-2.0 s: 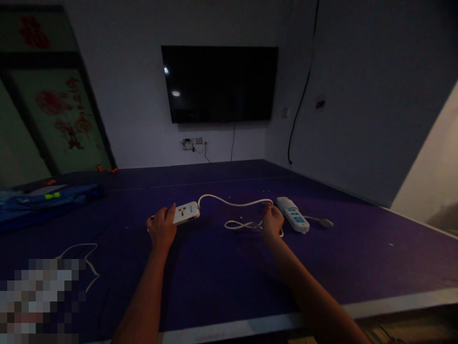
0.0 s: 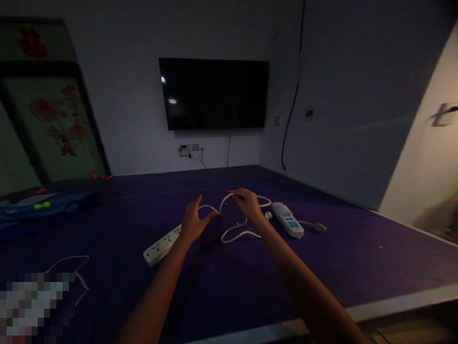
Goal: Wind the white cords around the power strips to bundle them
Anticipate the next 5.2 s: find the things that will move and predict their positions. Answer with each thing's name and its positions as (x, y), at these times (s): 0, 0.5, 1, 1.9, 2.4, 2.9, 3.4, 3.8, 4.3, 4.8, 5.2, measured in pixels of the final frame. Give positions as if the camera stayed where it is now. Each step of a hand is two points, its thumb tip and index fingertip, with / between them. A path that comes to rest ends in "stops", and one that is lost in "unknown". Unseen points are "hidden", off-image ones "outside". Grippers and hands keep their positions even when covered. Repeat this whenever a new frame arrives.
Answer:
cream-white power strip with cord: (169, 243) (168, 242) (170, 241) (171, 240) (171, 241) (170, 241) (169, 241) (169, 242) (169, 243) (181, 230) (213, 217)
left hand: (213, 212)/(202, 195) (210, 179)/(214, 184) (160, 173)/(167, 174) (208, 186)/(205, 183) (221, 186)/(220, 195) (160, 177)/(167, 185) (141, 188)/(150, 193) (142, 186)/(154, 189) (155, 184)/(157, 186) (153, 178)/(156, 179) (145, 179)/(153, 177)
right hand: (231, 196)/(226, 194) (211, 188)/(208, 175) (220, 217)/(217, 199) (243, 165)/(236, 170) (230, 170)/(227, 170) (203, 215)/(201, 200) (190, 226)/(188, 222) (189, 219)/(186, 224) (182, 225)/(184, 224) (195, 201)/(194, 206) (221, 183)/(225, 176)

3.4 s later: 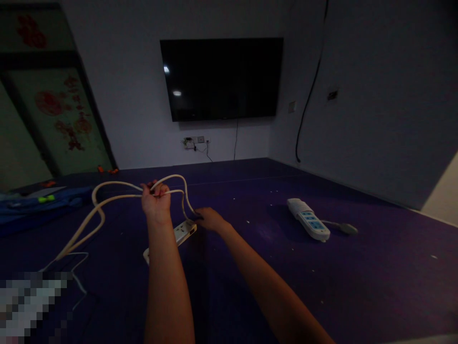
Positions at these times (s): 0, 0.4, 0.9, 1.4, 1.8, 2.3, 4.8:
cream-white power strip with cord: (172, 241) (172, 242) (171, 243) (184, 229) (220, 216) (235, 220) (237, 229)
left hand: (139, 181)/(148, 187) (139, 179)/(153, 183) (154, 177)/(156, 180) (150, 170)/(153, 171) (141, 171)/(150, 169) (143, 173)/(152, 175) (16, 211)/(58, 224)
right hand: (194, 224)/(192, 219) (194, 216)/(190, 221) (186, 223)/(188, 221) (200, 197)/(198, 202) (230, 176)/(233, 169) (258, 175)/(250, 187) (255, 194)/(252, 202)

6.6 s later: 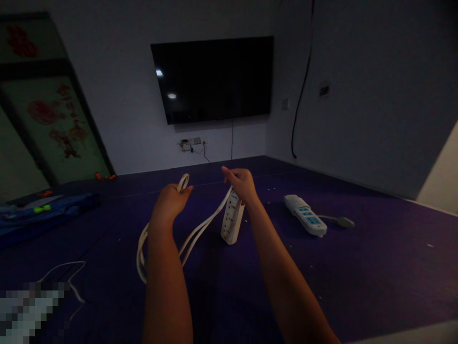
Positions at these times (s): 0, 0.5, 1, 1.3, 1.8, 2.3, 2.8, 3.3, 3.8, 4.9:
cream-white power strip with cord: (233, 216) (234, 219) (235, 219) (238, 218) (238, 217) (234, 216) (228, 217) (223, 216) hidden (215, 218)
left hand: (192, 188)/(188, 201) (216, 193)/(215, 191) (220, 200)/(221, 197) (208, 198)/(204, 206) (201, 208)/(191, 213) (225, 204)/(222, 207) (239, 205)/(226, 206) (243, 192)/(228, 198) unknown
right hand: (222, 167)/(225, 185) (201, 183)/(208, 186) (212, 177)/(224, 185) (221, 170)/(231, 182) (220, 175)/(224, 180) (221, 175)/(219, 182) (219, 164)/(212, 179) (221, 168)/(210, 169) (243, 158)/(224, 160) (218, 170)/(219, 160)

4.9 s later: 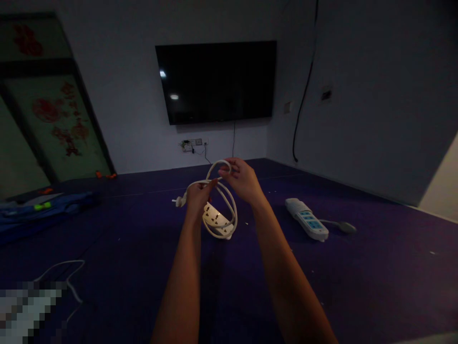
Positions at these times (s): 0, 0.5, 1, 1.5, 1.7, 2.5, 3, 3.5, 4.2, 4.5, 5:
cream-white power strip with cord: (216, 220) (208, 221) (209, 222) (207, 222) (208, 221) (211, 220) (207, 223) stops
left hand: (218, 178)/(213, 190) (204, 175)/(202, 188) (207, 177)/(200, 193) (210, 176)/(200, 193) (214, 177)/(203, 193) (220, 179)/(218, 188) (209, 173)/(204, 188) unknown
right hand: (220, 171)/(221, 161) (217, 195)/(217, 196) (221, 193)/(219, 195) (220, 182)/(215, 170) (223, 178)/(221, 160) (225, 174)/(229, 160) (217, 186)/(220, 164) (202, 193)/(199, 186) (199, 194)/(192, 166) (225, 163)/(228, 148) (207, 192)/(202, 189)

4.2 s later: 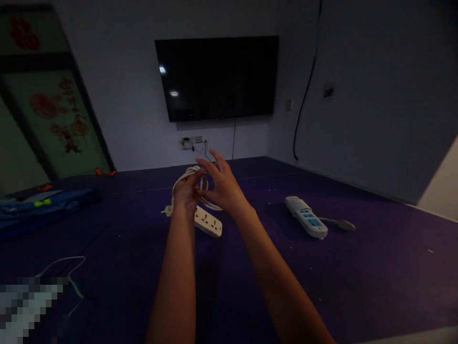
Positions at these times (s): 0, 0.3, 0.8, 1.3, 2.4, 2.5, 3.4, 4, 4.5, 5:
cream-white power strip with cord: (205, 221) (205, 221) (205, 220) (205, 220) (214, 221) (219, 224) (238, 235) (241, 234) (244, 237) (256, 239)
right hand: (201, 191)/(194, 163) (226, 161)/(229, 146) (208, 190)/(203, 187) (210, 197)/(211, 194) (212, 177)/(198, 176) (211, 178)/(198, 177) (210, 175)/(206, 162) (215, 166)/(213, 151) (224, 159)/(222, 135) (224, 162)/(215, 139)

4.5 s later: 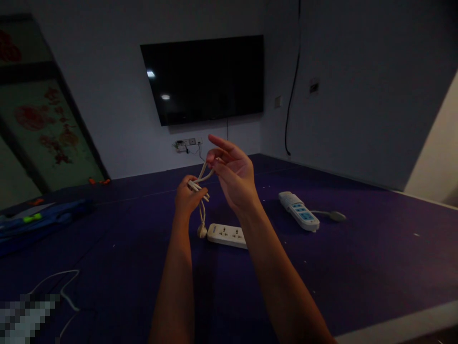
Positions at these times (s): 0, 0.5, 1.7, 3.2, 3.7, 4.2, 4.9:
cream-white power strip with cord: hidden (226, 240) (247, 241) (134, 227) (127, 233) (113, 246) (113, 246)
white power strip with blue sockets: (298, 211) (298, 211) (298, 211) (298, 211) (298, 210) (299, 210) (241, 203)
right hand: (210, 161)/(205, 137) (207, 164)/(196, 142) (263, 222)/(253, 215) (271, 214)/(265, 207) (286, 208)/(285, 199) (291, 215)/(301, 205) (250, 204)/(236, 203)

